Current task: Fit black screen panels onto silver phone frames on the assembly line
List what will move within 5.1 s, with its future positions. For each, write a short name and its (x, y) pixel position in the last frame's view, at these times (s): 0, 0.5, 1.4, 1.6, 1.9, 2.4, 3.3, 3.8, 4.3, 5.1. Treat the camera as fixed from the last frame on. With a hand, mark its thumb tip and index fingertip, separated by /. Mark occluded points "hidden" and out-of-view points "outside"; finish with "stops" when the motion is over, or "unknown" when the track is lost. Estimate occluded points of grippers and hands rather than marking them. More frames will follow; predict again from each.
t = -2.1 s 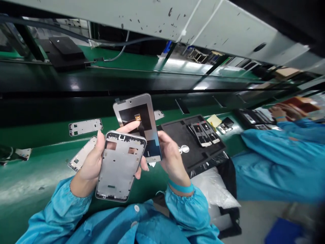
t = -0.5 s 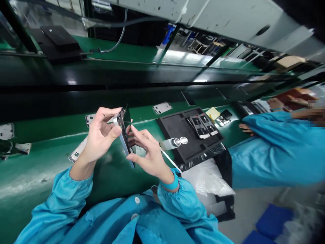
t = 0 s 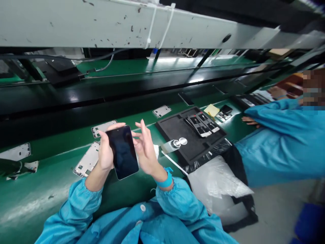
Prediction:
black screen panel: (123, 152) (147, 169) (130, 145) (139, 142) (149, 110) (161, 103) (165, 102) (169, 102) stops
silver phone frame: (122, 153) (137, 169) (116, 143) (119, 141) (143, 112) (156, 104) hidden hidden hidden hidden
black screen panel: (199, 126) (199, 126) (199, 126) (199, 126) (199, 126) (199, 126) (204, 125) (203, 129) (222, 125) (172, 125)
silver phone frame: (87, 160) (87, 160) (87, 160) (87, 160) (87, 160) (87, 160) (87, 160) (87, 160) (88, 162) (137, 163)
silver phone frame: (162, 111) (162, 111) (162, 111) (162, 111) (162, 111) (162, 111) (184, 102) (128, 180) (122, 179) (122, 179)
left hand: (102, 127)/(124, 125) (126, 140)/(140, 139) (87, 122)/(98, 118) (87, 122)/(104, 116) (127, 91)/(140, 93) (163, 82)/(160, 81) (167, 116)/(164, 100) (126, 190)/(122, 174) (88, 173)/(75, 162) (131, 131)/(144, 125)
right hand: (134, 143)/(128, 125) (140, 138)/(144, 154) (127, 166)/(125, 177) (124, 166)/(126, 174) (181, 138)/(169, 138) (198, 129)/(199, 126) (199, 134)/(210, 128) (199, 133)/(212, 135) (225, 134)/(226, 141) unknown

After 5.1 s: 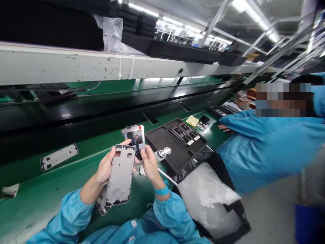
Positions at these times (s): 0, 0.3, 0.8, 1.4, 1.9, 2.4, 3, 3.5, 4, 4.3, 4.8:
black screen panel: (152, 138) (132, 139) (132, 139) (99, 123) (113, 132) (145, 146) (121, 161) (113, 149) (102, 150) (115, 167) (125, 166)
silver phone frame: (121, 175) (122, 170) (126, 154) (94, 152) (93, 168) (88, 164) (84, 151) (97, 153) (100, 152) (115, 167) (126, 166)
left hand: (116, 145)/(129, 139) (122, 152)/(131, 141) (130, 164)/(132, 142) (77, 129)/(94, 121) (76, 144)/(107, 132) (74, 140)/(99, 134) (61, 138)/(78, 126) (87, 146)/(92, 134) (96, 141)/(101, 129) (100, 140)/(120, 143) (106, 139)/(115, 140)

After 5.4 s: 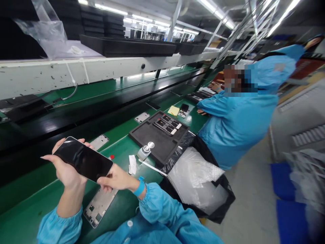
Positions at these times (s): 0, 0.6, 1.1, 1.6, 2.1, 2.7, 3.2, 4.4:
black screen panel: (83, 159) (74, 148) (72, 145) stops
silver phone frame: (83, 160) (75, 152) (72, 149) hidden hidden hidden hidden hidden
black screen panel: (166, 126) (166, 126) (165, 127) (172, 123) (124, 160) (106, 154) (103, 150) (119, 161)
silver phone frame: (101, 205) (101, 205) (101, 205) (103, 200) (96, 202) (103, 182) (97, 173) (52, 198)
right hand: (90, 178)/(104, 186) (143, 135)/(143, 139) (165, 132)/(169, 130) (169, 117)/(174, 123) (126, 155)/(129, 162) (108, 148)/(109, 147) (106, 140)/(108, 143) (124, 184)/(112, 165)

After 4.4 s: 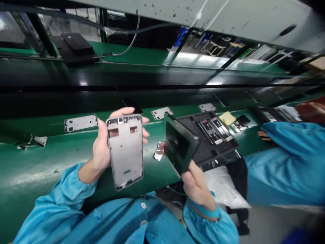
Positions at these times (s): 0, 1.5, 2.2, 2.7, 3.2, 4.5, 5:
black screen panel: (180, 144) (146, 137) (136, 134) (154, 159) (150, 141) (157, 105) hidden
silver phone frame: (126, 151) (136, 134) (138, 136) (166, 165) (164, 150) (163, 107) hidden
black screen panel: (210, 131) (210, 131) (210, 131) (210, 131) (210, 131) (210, 131) (204, 126)
left hand: (102, 110)/(134, 109) (126, 114)/(130, 107) (123, 107)/(140, 107) (154, 129)/(158, 130) (154, 103)/(151, 103) (184, 86)/(180, 81) (225, 102)/(225, 90)
right hand: (180, 170)/(164, 143) (149, 166)/(150, 134) (141, 142)/(146, 118) (167, 136)/(151, 141) (165, 166)/(155, 177) (225, 133)/(220, 133) (207, 132)/(213, 127)

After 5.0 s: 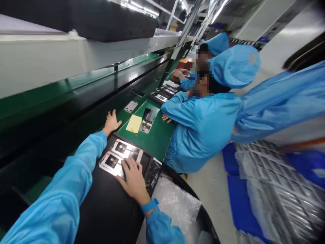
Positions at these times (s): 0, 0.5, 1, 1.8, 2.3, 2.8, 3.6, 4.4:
black screen panel: (114, 165) (131, 163) (116, 168) outside hidden hidden hidden hidden
silver phone frame: (131, 106) (132, 106) (105, 125) outside outside outside outside outside
left hand: (120, 121)/(113, 111) (134, 110)/(129, 103) (98, 115)/(89, 109) unknown
right hand: (116, 176)/(120, 162) (117, 181)/(121, 165) (117, 175)/(126, 164) outside unknown

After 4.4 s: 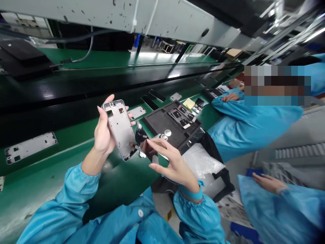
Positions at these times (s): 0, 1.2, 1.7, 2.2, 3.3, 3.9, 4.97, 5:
black screen panel: (146, 144) (135, 134) (127, 128) (144, 159) (123, 135) (122, 130) (148, 156) (151, 158)
silver phone frame: (121, 129) (130, 136) (128, 129) (144, 160) (123, 135) (122, 130) (147, 157) (151, 159)
left hand: (97, 102)/(113, 94) (131, 121)/(128, 111) (120, 108)/(127, 103) (139, 124)/(152, 128) (111, 104)/(117, 106) (91, 104)/(109, 104) (147, 119)/(153, 127) (154, 122)/(158, 130)
right hand: (147, 164)/(145, 140) (131, 153)/(133, 127) (116, 147)/(122, 124) (163, 129)/(149, 143) (138, 152)/(134, 168) (131, 159)/(122, 168) (170, 135)/(150, 141) (172, 132)/(154, 142)

